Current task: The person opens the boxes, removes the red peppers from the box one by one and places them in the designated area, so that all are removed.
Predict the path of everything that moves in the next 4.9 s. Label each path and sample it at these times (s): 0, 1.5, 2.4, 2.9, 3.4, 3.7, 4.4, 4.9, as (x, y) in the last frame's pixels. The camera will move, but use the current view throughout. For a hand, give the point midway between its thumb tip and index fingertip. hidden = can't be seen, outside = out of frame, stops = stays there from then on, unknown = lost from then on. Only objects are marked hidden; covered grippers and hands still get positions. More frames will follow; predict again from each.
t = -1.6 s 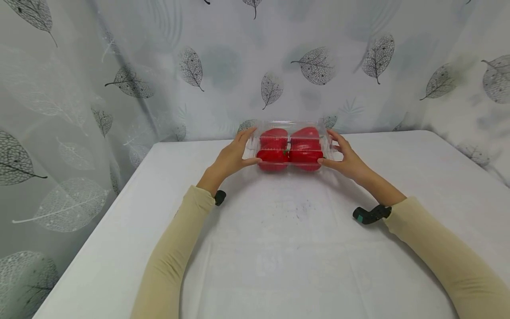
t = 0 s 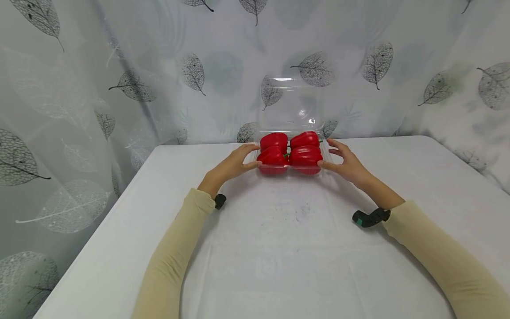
right hand: (326, 151) (318, 151) (310, 156) stops

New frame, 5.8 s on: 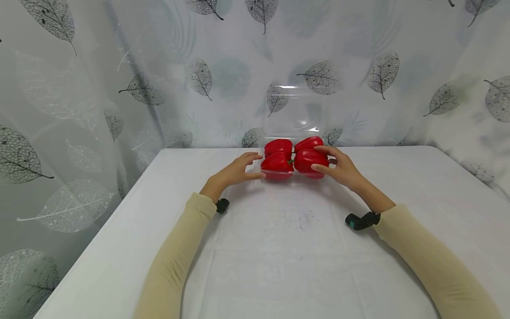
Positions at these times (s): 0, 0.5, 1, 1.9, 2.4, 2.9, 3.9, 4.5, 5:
right hand: (317, 157) (318, 155) (320, 153) (321, 149) (322, 147) (323, 146) (320, 147) (316, 149) (312, 153)

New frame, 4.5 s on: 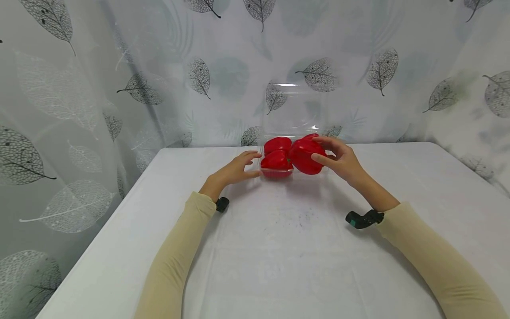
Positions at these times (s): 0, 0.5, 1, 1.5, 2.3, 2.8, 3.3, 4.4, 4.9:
red bell pepper: (308, 157) (304, 161) (300, 164) (296, 166) (290, 171) (286, 174) (284, 179) (281, 187) (281, 188)
right hand: (315, 147) (311, 150) (306, 155) (303, 158) (296, 163) (294, 167) (290, 172) (285, 181) (284, 183)

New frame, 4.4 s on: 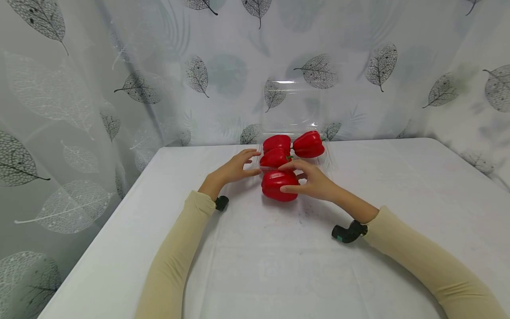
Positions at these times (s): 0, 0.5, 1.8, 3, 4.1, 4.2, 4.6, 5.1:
right hand: (284, 179) (283, 181) (283, 181) (286, 176) (294, 167) stops

